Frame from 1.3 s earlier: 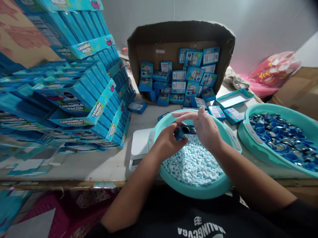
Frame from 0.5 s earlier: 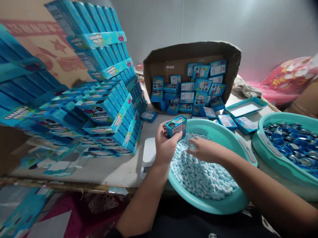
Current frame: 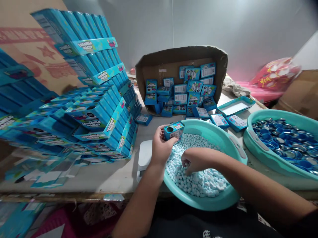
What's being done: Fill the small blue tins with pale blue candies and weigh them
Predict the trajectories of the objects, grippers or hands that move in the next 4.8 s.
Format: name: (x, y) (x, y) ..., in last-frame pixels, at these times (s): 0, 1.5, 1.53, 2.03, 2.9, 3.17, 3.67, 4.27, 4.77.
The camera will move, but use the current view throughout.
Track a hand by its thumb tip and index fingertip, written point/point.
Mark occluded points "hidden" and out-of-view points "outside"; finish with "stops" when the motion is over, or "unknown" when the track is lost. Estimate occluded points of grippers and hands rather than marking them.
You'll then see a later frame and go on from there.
small blue candy tin: (173, 131) (184, 139) (184, 139) (185, 139) (187, 144) (187, 139) (174, 131) (173, 131) (172, 130)
left hand: (178, 137)/(170, 126) (189, 148)/(186, 138) (189, 148)/(186, 138) (190, 148)/(187, 135) (192, 153)/(190, 145) (190, 148)/(188, 134) (180, 137)/(171, 126) (180, 135)/(170, 126) (178, 134)/(167, 124)
right hand: (187, 174)/(184, 168) (186, 124)/(182, 136) (186, 124)/(182, 135) (190, 122)/(180, 134) (208, 112)/(184, 128) (195, 123)/(184, 129) (188, 172)/(187, 155) (184, 156)/(187, 153) (171, 153)/(176, 145)

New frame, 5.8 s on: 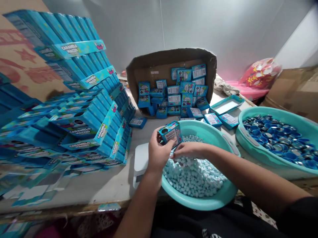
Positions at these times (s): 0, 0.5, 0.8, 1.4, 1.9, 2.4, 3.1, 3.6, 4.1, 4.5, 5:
small blue candy tin: (170, 134) (180, 144) (183, 146) (183, 147) (182, 147) (185, 142) (180, 138) (176, 138) (172, 139) (169, 134) (171, 134)
handful of pale blue candies: hidden (190, 139) (187, 134) (188, 132) (187, 138) hidden hidden hidden hidden hidden hidden
left hand: (175, 137)/(167, 128) (185, 151)/(184, 141) (187, 154)/(187, 141) (188, 155)/(187, 139) (188, 154)/(187, 138) (186, 149)/(184, 137) (184, 145)/(179, 134) (182, 143)/(174, 133) (181, 142)/(173, 133) (176, 137)/(165, 130) (176, 139)/(167, 129)
right hand: (168, 159)/(173, 162) (180, 126)/(183, 134) (184, 117)/(184, 125) (185, 119)/(187, 125) (186, 119)/(190, 131) (184, 124)/(186, 130) (185, 121)/(183, 128) (183, 129)/(181, 135) (176, 137)/(171, 139) (180, 141)/(177, 141) (185, 180)/(177, 167)

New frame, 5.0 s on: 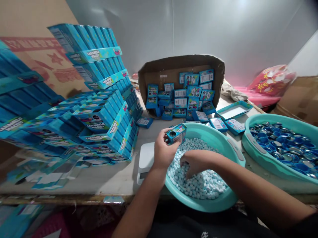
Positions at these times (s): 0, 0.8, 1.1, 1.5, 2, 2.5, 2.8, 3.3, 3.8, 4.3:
small blue candy tin: (176, 134) (183, 143) (186, 145) (187, 147) (187, 147) (187, 149) (188, 148) (189, 151) (187, 147) (185, 137)
left hand: (181, 140)/(173, 130) (188, 151)/(188, 142) (192, 154)/(190, 141) (193, 155)/(191, 141) (193, 155)/(191, 141) (194, 157)/(193, 143) (194, 156)/(193, 143) (194, 159)/(193, 150) (191, 152)/(189, 145) (187, 143)/(180, 130)
right hand: (187, 181)/(180, 167) (184, 141)/(183, 138) (184, 130)/(183, 130) (185, 126)/(183, 127) (188, 125)/(187, 126) (197, 116)/(194, 129) (203, 113)/(196, 130) (207, 113)/(197, 136) (199, 124)/(191, 142) (199, 118)/(194, 127)

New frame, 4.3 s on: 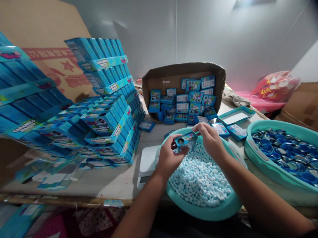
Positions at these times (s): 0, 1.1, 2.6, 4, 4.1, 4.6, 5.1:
small blue candy tin: (185, 142) (167, 145) (145, 150) (141, 147) (141, 148) (140, 156) (177, 141)
left hand: (188, 148)/(181, 135) (164, 145)/(159, 130) (149, 154)/(144, 149) (145, 150)/(138, 147) (145, 151)/(138, 147) (148, 159)/(136, 157) (160, 196)/(156, 179)
right hand: (199, 123)/(194, 132) (185, 162)/(187, 161) (186, 168)/(186, 168) (185, 169)/(185, 166) (185, 169)/(185, 166) (175, 164)/(170, 142) (177, 144)/(178, 141)

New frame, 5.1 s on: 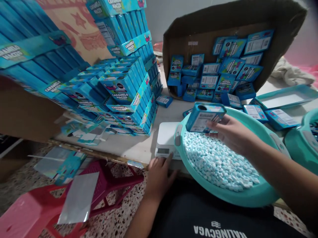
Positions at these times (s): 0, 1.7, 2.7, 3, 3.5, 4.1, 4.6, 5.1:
small blue candy tin: (205, 118) hidden (157, 119) (162, 129) (167, 129) stops
left hand: (175, 167)/(172, 152) (182, 168)/(178, 165) (180, 171)/(177, 171) (178, 171)/(176, 174) (177, 171)/(176, 175) (177, 170)/(175, 174) (177, 169)/(176, 174) (166, 162)/(164, 158)

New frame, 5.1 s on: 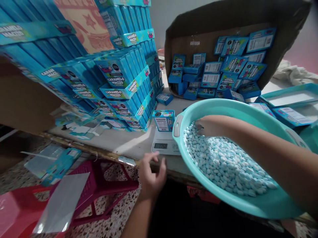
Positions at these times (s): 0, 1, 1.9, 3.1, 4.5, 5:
small blue candy tin: (164, 121) (189, 86) (165, 103) (165, 121) (165, 121) (156, 124)
left hand: (162, 158)/(159, 152) (192, 102)/(202, 99) (171, 107)/(161, 98) unknown
right hand: (201, 134)/(200, 132) (203, 92)/(195, 96) (188, 111)/(198, 124) (188, 124)/(195, 126) stops

